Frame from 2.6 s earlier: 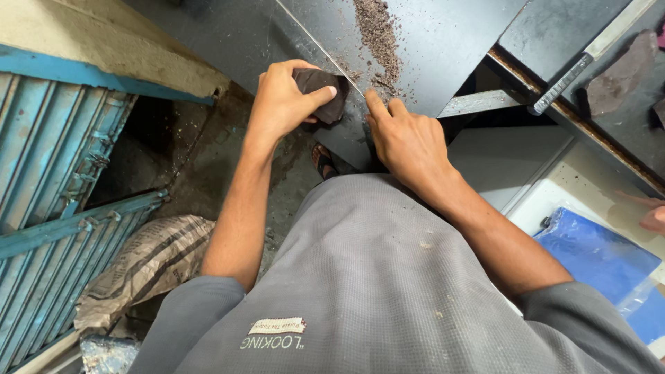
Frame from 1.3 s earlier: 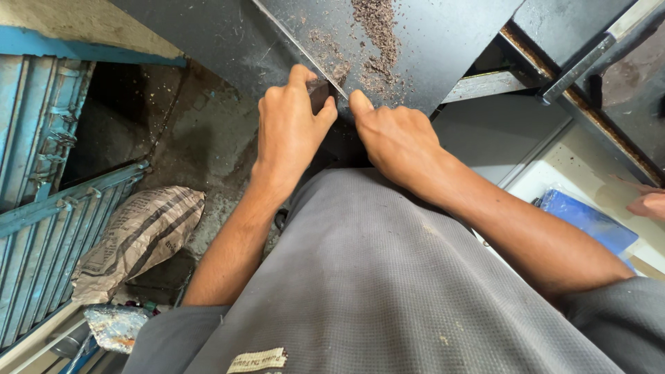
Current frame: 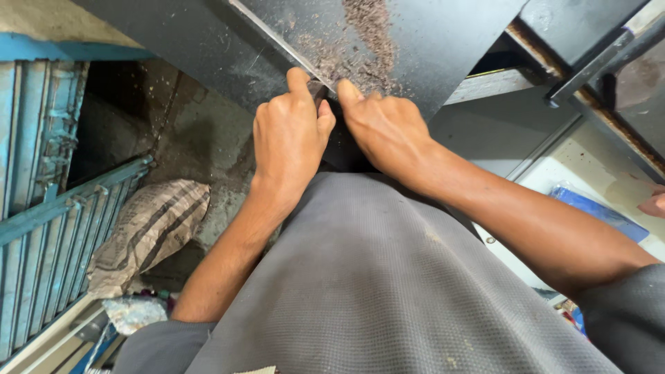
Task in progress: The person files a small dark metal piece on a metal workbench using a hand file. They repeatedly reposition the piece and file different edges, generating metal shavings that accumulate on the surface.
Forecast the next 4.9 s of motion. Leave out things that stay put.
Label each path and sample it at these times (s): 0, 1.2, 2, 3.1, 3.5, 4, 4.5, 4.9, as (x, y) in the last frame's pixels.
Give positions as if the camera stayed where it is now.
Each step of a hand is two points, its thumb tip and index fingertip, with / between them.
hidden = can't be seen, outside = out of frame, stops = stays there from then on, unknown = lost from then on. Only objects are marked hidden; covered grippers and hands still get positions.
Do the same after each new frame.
long knife with red and black handle: (296, 57) (286, 48) (285, 40) (264, 45) (296, 71) (299, 61) (288, 52) (310, 65)
left hand: (327, 102)/(304, 89) (313, 101)/(286, 82) (313, 97)/(286, 77) (298, 98)/(291, 77) (302, 113)/(302, 101) (300, 113)/(305, 101) (302, 116)/(301, 101) (305, 106)/(307, 88)
right hand: (360, 114)/(359, 97) (347, 109)/(348, 97) (346, 106)/(347, 92) (343, 98)/(343, 84) (365, 142)/(362, 128) (373, 154)/(363, 122) (356, 134)/(351, 107) (360, 145)/(364, 129)

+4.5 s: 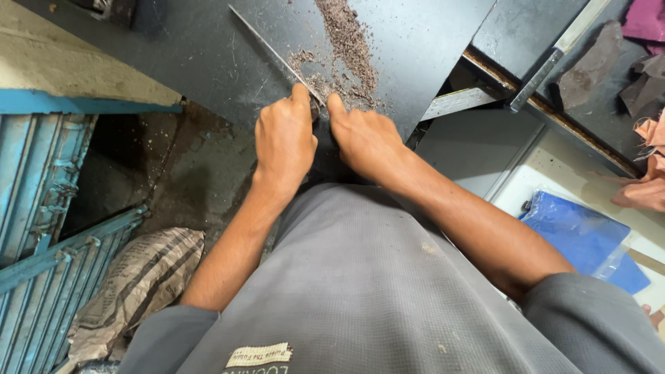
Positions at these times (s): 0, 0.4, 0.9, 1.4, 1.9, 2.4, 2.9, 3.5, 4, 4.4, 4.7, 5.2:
dark brown chocolate-like block: (314, 108) (315, 104) (314, 106) (311, 102) (306, 101) (306, 102) (301, 102) (294, 90) (230, 101) (219, 106) (202, 110) (204, 116)
long knife with red and black handle: (287, 66) (306, 73) (292, 64) (305, 72) (306, 80) (309, 73) (284, 61) (345, 63) (343, 75) (326, 117) (318, 135) (339, 86)
left hand: (300, 121)/(299, 105) (302, 112)/(304, 94) (304, 116)/(304, 98) (301, 108)/(302, 91) (296, 108)/(297, 91) (300, 106)/(300, 90) (294, 111)/(292, 94) (283, 101)/(285, 83) (242, 107)/(221, 96) (224, 102)/(212, 104) (204, 105)/(192, 106) (205, 109)/(198, 115)
right hand: (348, 136)/(342, 111) (352, 140)/(355, 127) (343, 126)/(339, 107) (342, 138)/(342, 112) (359, 151)/(359, 137) (338, 144)/(339, 122) (333, 129)/(329, 95) (368, 117)/(383, 110) (377, 137)/(387, 109) (373, 159)/(372, 144) (373, 175)/(371, 160) (387, 134)/(385, 119)

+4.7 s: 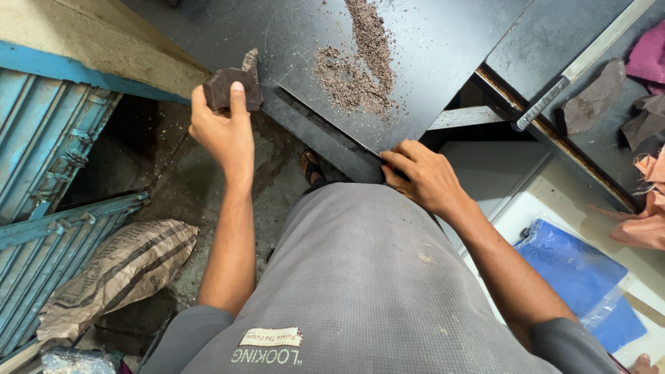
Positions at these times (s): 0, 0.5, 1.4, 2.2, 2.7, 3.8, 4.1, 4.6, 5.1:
dark brown chocolate-like block: (233, 88) (232, 95) (303, 114) (328, 103) (330, 112) (325, 109) (321, 92) (313, 104) (319, 109)
long knife with red and black handle: (337, 127) (362, 83) (361, 79) (345, 87) (357, 112) (338, 97) (339, 86) (344, 87) (346, 75)
left hand: (236, 83)/(224, 84) (235, 88)/(227, 93) (308, 142)/(298, 102) (321, 112)/(318, 95) (309, 121)/(324, 102) (304, 117)/(315, 102) (318, 104)/(309, 88) (321, 98)/(308, 95) (327, 105)/(310, 109)
right hand: (385, 171)/(384, 156) (402, 133)/(402, 118) (390, 131)/(395, 113) (378, 148)/(381, 127) (402, 170)/(398, 142) (377, 160)/(379, 140) (376, 150)/(377, 128) (383, 147)/(386, 128) (376, 136)/(380, 116)

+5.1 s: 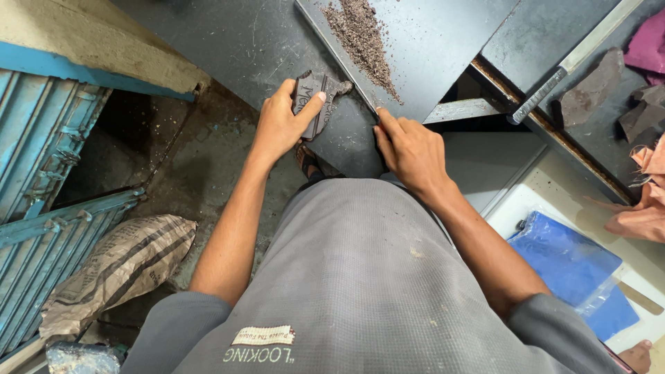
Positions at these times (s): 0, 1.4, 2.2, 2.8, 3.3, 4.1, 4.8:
long knife with red and black handle: (342, 64) (354, 61) (347, 58) (348, 56) (346, 57) (331, 60) (319, 62)
left hand: (322, 96)/(305, 99) (325, 92)/(311, 91) (324, 94)/(311, 93) (326, 96)/(310, 93) (327, 98)/(312, 85) stops
right hand: (374, 128)/(377, 107) (369, 116)/(375, 93) (366, 114)/(371, 93) (367, 115)/(373, 95) (367, 114)/(372, 93) (359, 115)/(360, 96) (356, 126)/(357, 105)

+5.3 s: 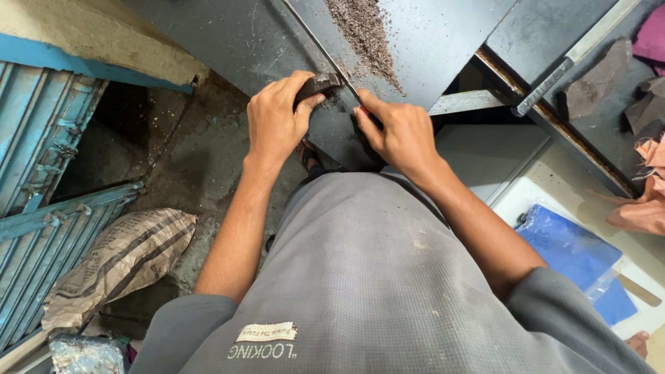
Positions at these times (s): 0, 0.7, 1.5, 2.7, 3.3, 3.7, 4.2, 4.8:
dark brown chocolate-like block: (317, 85) (316, 83) (326, 106) (323, 104) (325, 105) (312, 102) (306, 94) (306, 95)
long knife with red and black handle: (328, 58) (335, 63) (326, 68) (330, 79) (337, 78) (327, 69) (313, 59) (318, 68)
left hand: (323, 93)/(310, 79) (324, 91)/(309, 78) (314, 114)/(319, 88) (311, 108)/(314, 90) (310, 108)/(313, 98) (323, 103)/(306, 101) (319, 100)/(294, 102) (321, 101)/(296, 98)
right hand: (354, 110)/(356, 90) (364, 125)/(367, 94) (365, 128)/(367, 103) (363, 142)/(373, 116) (369, 137)/(377, 120) (355, 125)/(359, 102) (348, 113)/(347, 86) (343, 126)/(347, 105)

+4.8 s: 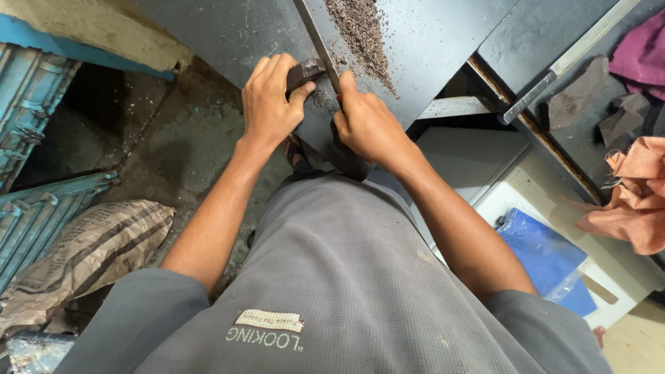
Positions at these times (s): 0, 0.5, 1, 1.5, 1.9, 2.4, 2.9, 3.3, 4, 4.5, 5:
long knife with red and black handle: (320, 47) (312, 40) (310, 30) (310, 29) (296, 17) (296, 18) (302, 36) (298, 23) (309, 43) (307, 36) (314, 42)
left hand: (320, 81)/(294, 76) (316, 76)/(293, 74) (312, 79)/(291, 65) (311, 78)/(290, 60) (308, 79)/(287, 61) (312, 83)/(288, 71) (309, 91)/(291, 76) (295, 86)/(294, 75) (299, 85)/(298, 76) (299, 87)/(296, 74) (308, 78)/(288, 71)
right hand: (338, 108)/(345, 87) (344, 104)/(347, 89) (345, 104)/(344, 81) (344, 112)/(346, 92) (340, 103)/(338, 86) (342, 107)/(341, 79) (344, 122)/(346, 99) (345, 111)/(343, 89) (344, 117)/(348, 100) (338, 106)/(342, 84) (335, 119)/(343, 106)

